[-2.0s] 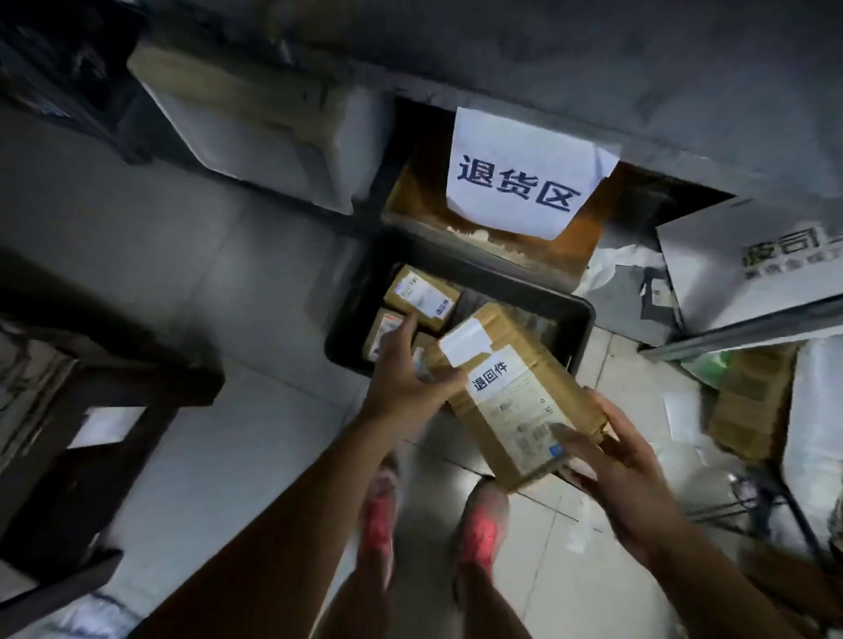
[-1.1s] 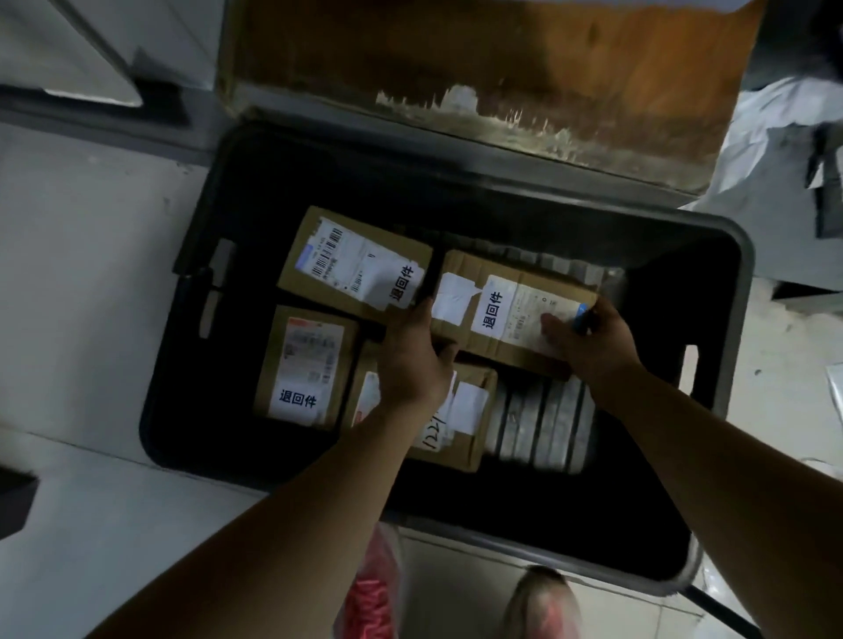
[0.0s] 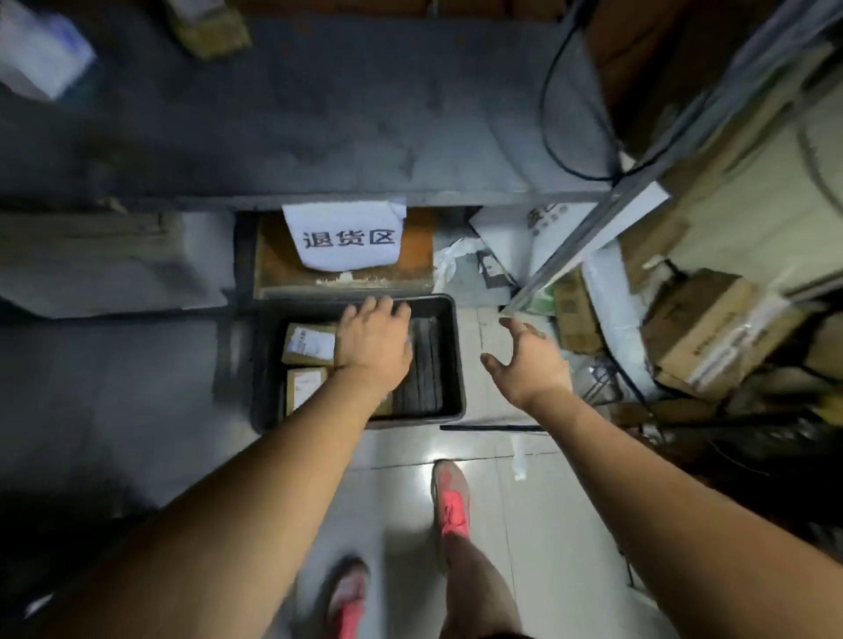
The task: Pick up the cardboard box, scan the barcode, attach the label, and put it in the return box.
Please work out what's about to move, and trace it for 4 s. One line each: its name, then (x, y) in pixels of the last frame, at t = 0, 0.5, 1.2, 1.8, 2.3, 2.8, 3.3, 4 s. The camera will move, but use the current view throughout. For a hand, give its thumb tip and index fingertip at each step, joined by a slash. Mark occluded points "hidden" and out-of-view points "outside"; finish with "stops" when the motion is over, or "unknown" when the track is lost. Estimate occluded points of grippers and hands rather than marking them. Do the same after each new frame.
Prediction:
left hand: (409, 337)/(402, 307) outside unknown
right hand: (485, 352)/(503, 319) outside unknown

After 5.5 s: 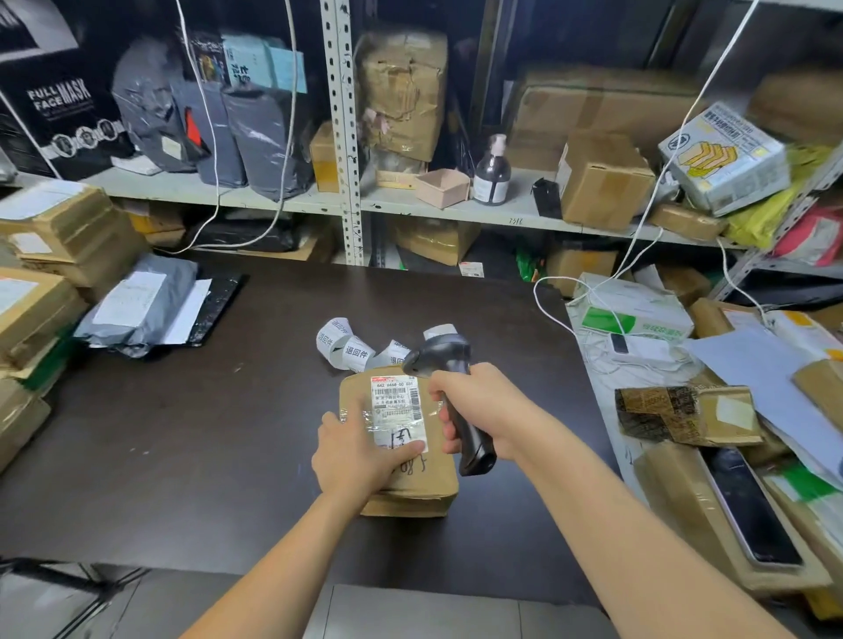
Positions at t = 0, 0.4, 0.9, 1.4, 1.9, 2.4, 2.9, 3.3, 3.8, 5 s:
black handheld barcode scanner: (458, 395) (456, 399) (499, 412) (499, 433) (488, 430) stops
curled strip of white return labels: (385, 352) (385, 352) (385, 352) (385, 352) (385, 352) (394, 355) (394, 330) (397, 325) (439, 339) (418, 346)
left hand: (430, 440)/(367, 399) (425, 443)/(366, 399) (424, 443)/(365, 401) (430, 441)/(369, 398) (386, 366)/(355, 363) (338, 350)/(321, 342) (398, 331)/(397, 324) (441, 303)/(437, 295) (447, 303)/(443, 292) (367, 294)/(376, 290)
right hand: (433, 394)/(432, 400) (431, 396)/(430, 401) (483, 411)/(494, 410) (478, 441)/(501, 429) (491, 372)/(504, 369) (447, 339)/(455, 338) (448, 327)/(456, 319) (438, 321)/(447, 298) (477, 326)/(481, 300) (468, 333)/(462, 309)

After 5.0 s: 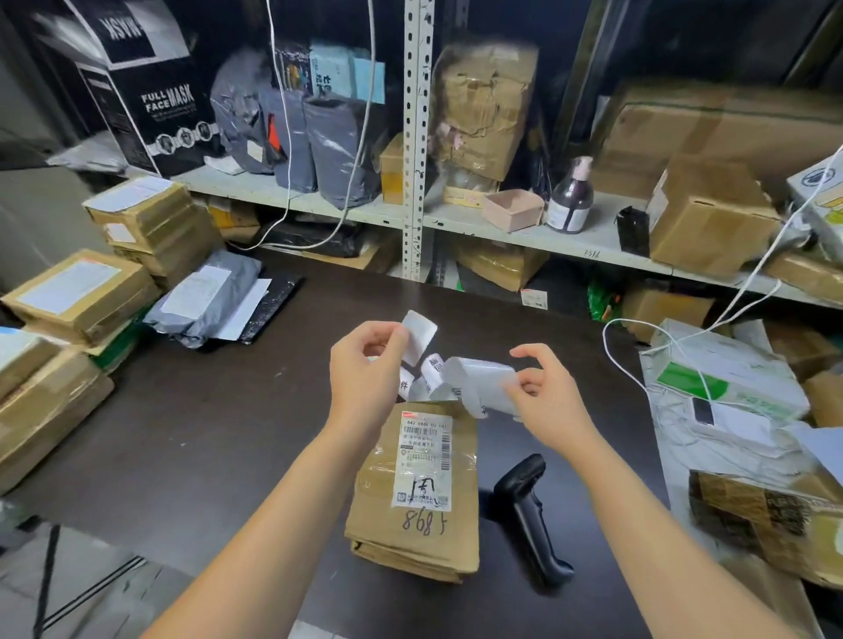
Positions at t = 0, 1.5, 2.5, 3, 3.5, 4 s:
large cardboard box with handwritten 898: (416, 487) (416, 487) (416, 487) (419, 485) (391, 512) outside
white return sticker with Chinese text: (416, 336) (394, 427) (379, 428) (383, 432) (342, 464) outside
left hand: (402, 333)/(413, 330) (371, 424)/(376, 414) (377, 422)/(368, 414) (380, 447)/(376, 443) (361, 505)/(344, 471) outside
right hand: (513, 385)/(510, 357) (404, 424)/(415, 398) (387, 432)/(377, 416) (441, 441)/(459, 431) (406, 485)/(412, 462) outside

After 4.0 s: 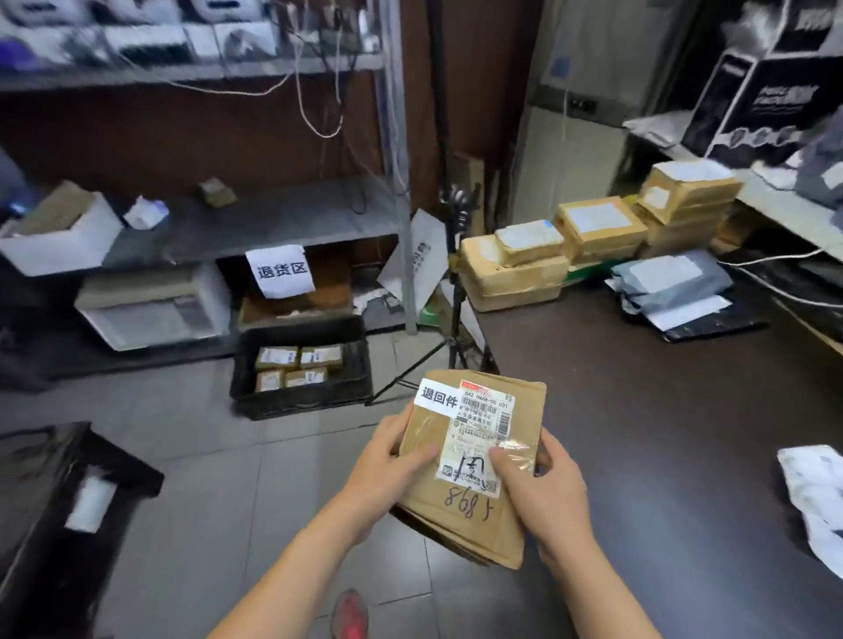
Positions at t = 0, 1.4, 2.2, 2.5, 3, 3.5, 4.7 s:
large cardboard box with handwritten 898: (468, 461) (269, 313) (264, 360) (264, 360) (237, 298) hidden hidden
white return sticker with Chinese text: (439, 398) (250, 303) (249, 356) (249, 357) hidden hidden hidden
left hand: (443, 440)/(434, 400) (253, 315)/(247, 306) (251, 368)/(242, 358) (250, 369)/(243, 364) (238, 291)/(229, 277) (269, 217)/(275, 200) (619, 262)/(637, 239)
right hand: (492, 445)/(510, 422) (283, 312)/(281, 302) (273, 361)/(276, 349) (272, 361)/(280, 352) (268, 289)/(269, 275) (297, 226)/(315, 210) (668, 305)/(717, 293)

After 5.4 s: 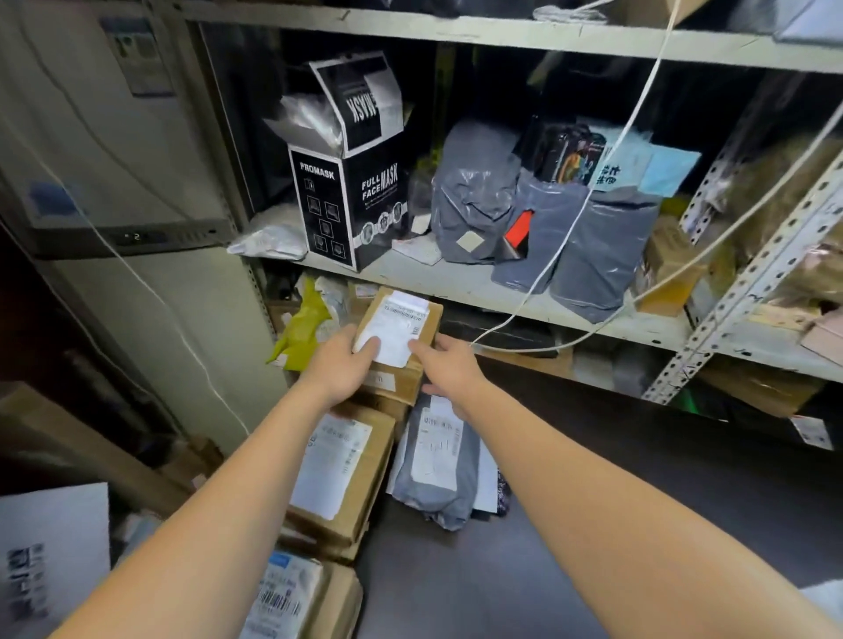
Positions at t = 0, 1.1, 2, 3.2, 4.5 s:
small cardboard box with white shipping label: (395, 343) outside outside outside outside
left hand: (376, 337)/(374, 338) outside outside outside outside
right hand: (409, 342)/(407, 337) outside outside outside outside

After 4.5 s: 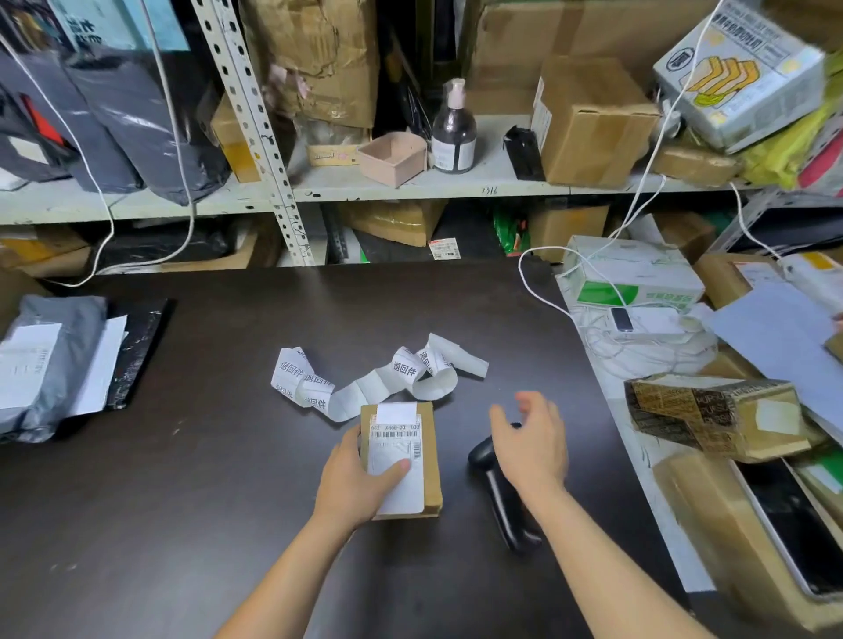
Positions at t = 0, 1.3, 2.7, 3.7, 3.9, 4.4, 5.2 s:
curled strip of white return labels: (379, 382) (367, 389) (398, 407) (414, 355) (387, 369) stops
white return sticker with Chinese text: hidden hidden hidden (397, 362) (398, 385) (388, 449) (412, 462)
left hand: (407, 458)/(375, 422) (419, 396)/(397, 353) (432, 401)/(449, 409) (387, 372)/(388, 350) (391, 405)/(387, 372) (374, 457)/(368, 449) (393, 463)/(402, 458)
right hand: (499, 405)/(515, 398) (441, 409)/(438, 398) (450, 409)/(461, 405) (494, 330)/(506, 321) (434, 360)/(437, 358) (403, 452)/(415, 431) (428, 454)/(434, 448)

